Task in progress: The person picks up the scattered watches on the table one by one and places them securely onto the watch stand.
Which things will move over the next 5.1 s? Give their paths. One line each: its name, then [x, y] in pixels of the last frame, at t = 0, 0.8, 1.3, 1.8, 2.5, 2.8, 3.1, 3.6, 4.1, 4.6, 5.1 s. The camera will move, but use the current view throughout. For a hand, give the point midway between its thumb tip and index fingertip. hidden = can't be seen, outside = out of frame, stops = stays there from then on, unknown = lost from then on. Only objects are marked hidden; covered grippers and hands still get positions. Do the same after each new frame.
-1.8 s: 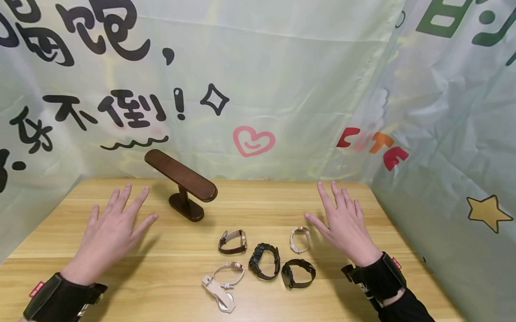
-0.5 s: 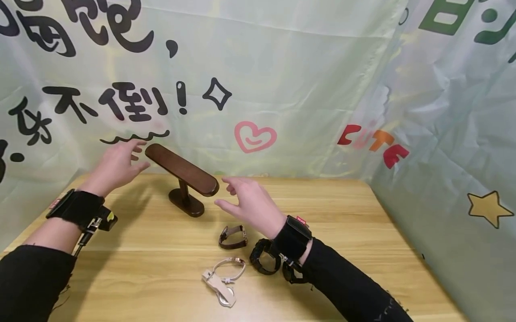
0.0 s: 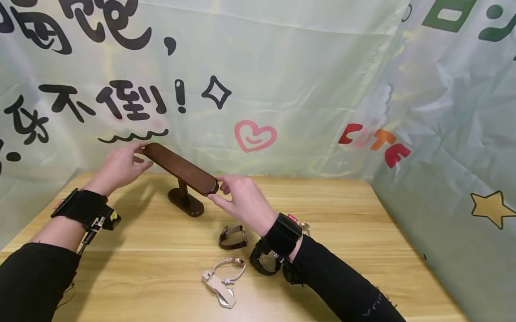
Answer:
dark wooden watch stand: [182, 176] [194, 179] [211, 181] [225, 183] [235, 184] stops
left hand: [153, 152] [160, 157] [169, 164] [179, 173] [188, 180] [189, 180] [189, 181] [189, 180] [188, 180] [188, 183] [198, 192]
right hand: [215, 188] [235, 188] [255, 187] [274, 186] [286, 182] [287, 181] [287, 181] [288, 181] [288, 182] [294, 193] [311, 215]

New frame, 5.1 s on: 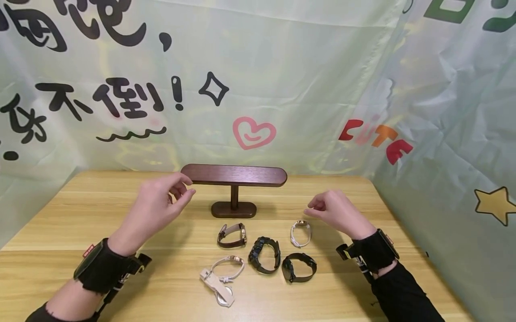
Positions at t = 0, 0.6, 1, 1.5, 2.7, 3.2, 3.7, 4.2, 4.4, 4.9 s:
small white-strap watch: [301, 233] [301, 233] [301, 233] [300, 232] [300, 228] [296, 221] [291, 217] [281, 219] [275, 219] [249, 220]
left hand: [195, 190] [210, 206] [218, 214] [222, 219] [224, 223] [225, 222] [227, 223] [234, 228] [237, 228] [239, 227]
right hand: [311, 213] [315, 228] [316, 234] [313, 233] [307, 219] [304, 214] [299, 212] [291, 213] [284, 213] [260, 213]

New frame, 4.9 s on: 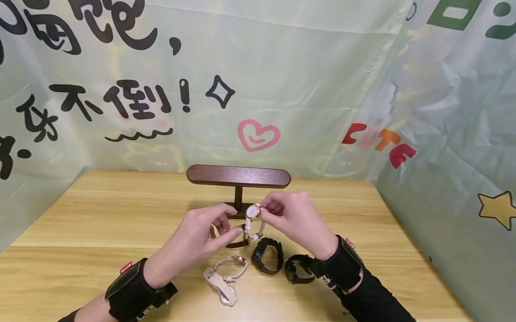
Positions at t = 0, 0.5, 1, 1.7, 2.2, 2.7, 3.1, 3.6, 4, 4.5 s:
small white-strap watch: [254, 218] [240, 216] [235, 214] [233, 214] [234, 212] [233, 210] [232, 210] stops
left hand: [243, 226] [242, 222] [235, 217] [231, 213] [234, 209] [237, 211] [236, 211] [235, 213] stops
right hand: [264, 213] [251, 213] [246, 214] [243, 228] [240, 229] stops

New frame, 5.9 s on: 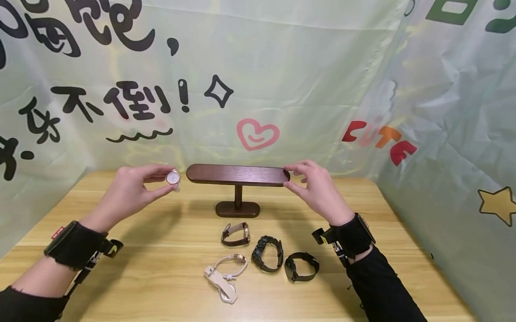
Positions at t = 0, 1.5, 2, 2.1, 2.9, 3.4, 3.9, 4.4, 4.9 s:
small white-strap watch: [173, 179] [191, 173] [198, 174] [199, 174] [216, 174] [226, 175] [234, 175] stops
left hand: [178, 181] [194, 175] [201, 175] [203, 175] [221, 176] [230, 176] [238, 176] stops

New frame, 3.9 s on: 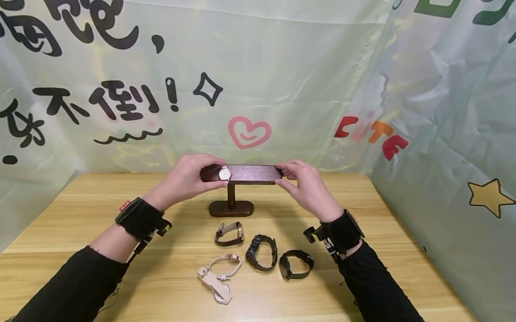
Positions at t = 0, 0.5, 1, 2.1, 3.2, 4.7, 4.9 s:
brown leather-strap watch: [230, 234] [230, 234] [230, 234] [230, 234] [232, 233] [238, 221] [239, 218]
left hand: [230, 176] [231, 176] [231, 176] [238, 223] [244, 234] [242, 225] [244, 222]
right hand: [280, 175] [280, 175] [281, 174] [265, 189] [247, 239] [255, 227] [257, 224]

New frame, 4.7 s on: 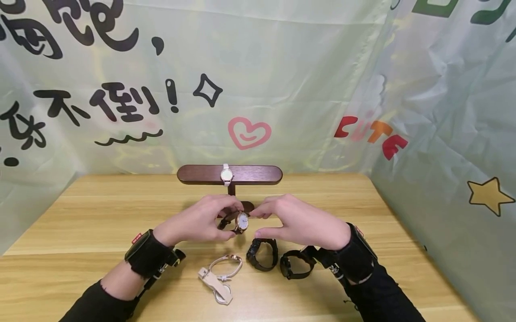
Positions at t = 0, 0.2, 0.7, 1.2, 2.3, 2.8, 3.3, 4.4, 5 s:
brown leather-strap watch: [238, 221] [239, 218] [241, 206] [241, 202] [244, 198] [246, 198] [249, 199] [255, 194] [259, 192]
left hand: [243, 226] [244, 223] [244, 211] [244, 205] [242, 205] [246, 205] [247, 206] [198, 180] [195, 182]
right hand: [256, 227] [257, 224] [254, 213] [253, 204] [247, 199] [248, 200] [250, 201] [256, 195] [261, 194]

